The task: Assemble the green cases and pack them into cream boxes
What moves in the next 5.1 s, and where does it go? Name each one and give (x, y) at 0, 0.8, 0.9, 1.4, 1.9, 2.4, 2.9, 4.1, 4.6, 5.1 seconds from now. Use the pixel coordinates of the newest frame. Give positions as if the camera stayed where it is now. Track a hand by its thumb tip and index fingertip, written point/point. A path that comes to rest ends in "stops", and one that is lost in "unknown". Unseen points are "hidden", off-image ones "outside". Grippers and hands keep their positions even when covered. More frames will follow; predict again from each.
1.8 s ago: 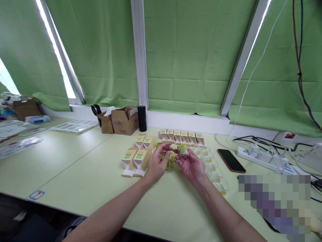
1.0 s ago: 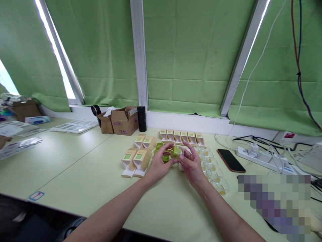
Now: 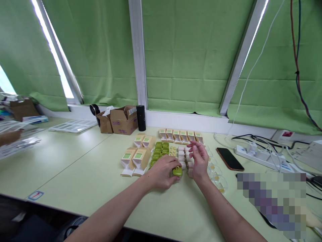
cream box with green label: (163, 134) (163, 134) (163, 134) (163, 134) (162, 132) (163, 127) (184, 137) (174, 150) (167, 145) (170, 143)
left hand: (179, 181)/(182, 170) (178, 177)/(180, 161) (177, 167)/(178, 154) (162, 139)/(162, 134) (165, 139)/(162, 136) (161, 133)/(160, 133) (175, 160)/(178, 146) (166, 151)/(169, 148) (170, 153)/(166, 142) (167, 144)/(163, 141)
right hand: (194, 145)/(192, 143) (194, 145)/(190, 144) (194, 145)/(190, 144) (193, 146)/(189, 144) (193, 146)/(188, 144) (190, 146)/(187, 144) (183, 144)/(185, 142) (188, 155)/(188, 144) (186, 158)/(186, 147) (186, 157)/(182, 146)

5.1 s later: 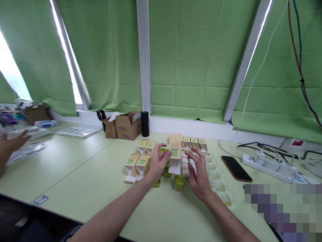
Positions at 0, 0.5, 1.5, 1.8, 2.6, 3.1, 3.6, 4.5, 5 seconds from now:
cream box with green label: (175, 151) (181, 154) (180, 155) (181, 155) (181, 156) (184, 157) (182, 156) (180, 154) (179, 154)
left hand: (171, 151)/(167, 147) (172, 153)/(170, 149) (177, 162)/(178, 153) (177, 162)/(178, 153) (178, 163)/(179, 154) (184, 179)/(181, 149) (181, 168)/(179, 150) (178, 163)/(176, 152) (178, 163)/(175, 152)
right hand: (191, 165)/(186, 153) (192, 162)/(184, 155) (188, 164)/(185, 154) (188, 164)/(185, 154) (187, 162)/(185, 155) (190, 160)/(188, 153) (188, 162)/(186, 153) (187, 167)/(184, 156) (184, 168)/(183, 156)

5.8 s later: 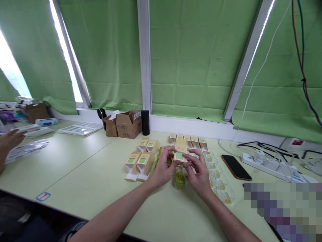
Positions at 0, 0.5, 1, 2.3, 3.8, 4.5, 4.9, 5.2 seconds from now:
green case with clear cover: (180, 181) (180, 181) (180, 181) (191, 168) (190, 163) (185, 169) (182, 173) (179, 177)
cream box with green label: (180, 153) (180, 148) (175, 147) (172, 165) (183, 183) (178, 183) stops
left hand: (178, 159)/(176, 153) (177, 160)/(178, 148) (176, 156)/(173, 144) (169, 172)/(171, 160) (177, 172)/(180, 165) (168, 174)/(177, 160) stops
right hand: (186, 163)/(183, 156) (184, 163)/(182, 154) (183, 169)/(180, 154) (192, 171)/(191, 164) (194, 168)/(194, 158) (188, 173)/(186, 163) (186, 177)/(183, 169) (184, 182)/(181, 174)

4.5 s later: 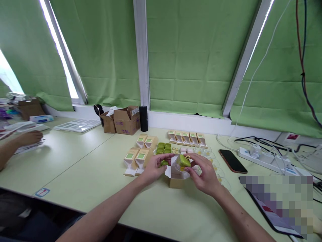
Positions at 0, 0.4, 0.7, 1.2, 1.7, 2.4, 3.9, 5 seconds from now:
green case with clear cover: (183, 163) (180, 168) (177, 171) (176, 173) (175, 175) (177, 176) (177, 176) hidden
left hand: (167, 169)/(175, 155) (166, 170)/(175, 156) (166, 170)/(175, 156) (166, 170)/(175, 156) (166, 170)/(175, 156) (169, 168)/(175, 156) (171, 170)/(172, 158) (171, 171)/(173, 165)
right hand: (186, 167)/(184, 158) (184, 172)/(181, 163) (183, 176)/(179, 168) (181, 170)/(179, 173) (180, 172)/(178, 178) (189, 161)/(185, 160) (181, 167)/(184, 156) (181, 171)/(180, 159)

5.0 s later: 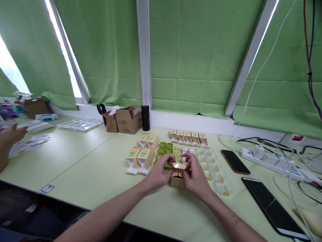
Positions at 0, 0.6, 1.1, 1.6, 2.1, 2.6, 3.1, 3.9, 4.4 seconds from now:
left hand: (172, 170)/(174, 165) (170, 170)/(173, 169) (172, 176)/(173, 176) (173, 179)/(172, 180) (174, 177)/(172, 181) (171, 166)/(169, 173) (172, 166)/(176, 168) (182, 181)/(184, 164) (179, 175)/(184, 159)
right hand: (182, 170)/(182, 158) (184, 176)/(182, 175) (184, 179)/(182, 179) (184, 180)/(185, 183) (184, 180)/(186, 185) (191, 177)/(184, 168) (188, 180)/(180, 169) (199, 164)/(193, 153) (199, 163)/(193, 152)

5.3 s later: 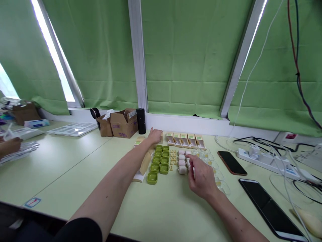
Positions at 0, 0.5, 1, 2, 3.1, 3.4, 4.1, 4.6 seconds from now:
green case shell: (152, 178) (152, 178) (152, 178) (152, 178) (177, 165) stops
left hand: (162, 138)/(162, 133) (160, 145)/(162, 139) unknown
right hand: (192, 169)/(186, 157) (190, 170)/(184, 159) (189, 174)/(182, 162) (180, 176)/(178, 178) (181, 171)/(181, 160) (183, 170)/(185, 159) (181, 171)/(179, 158) (180, 171)/(180, 160)

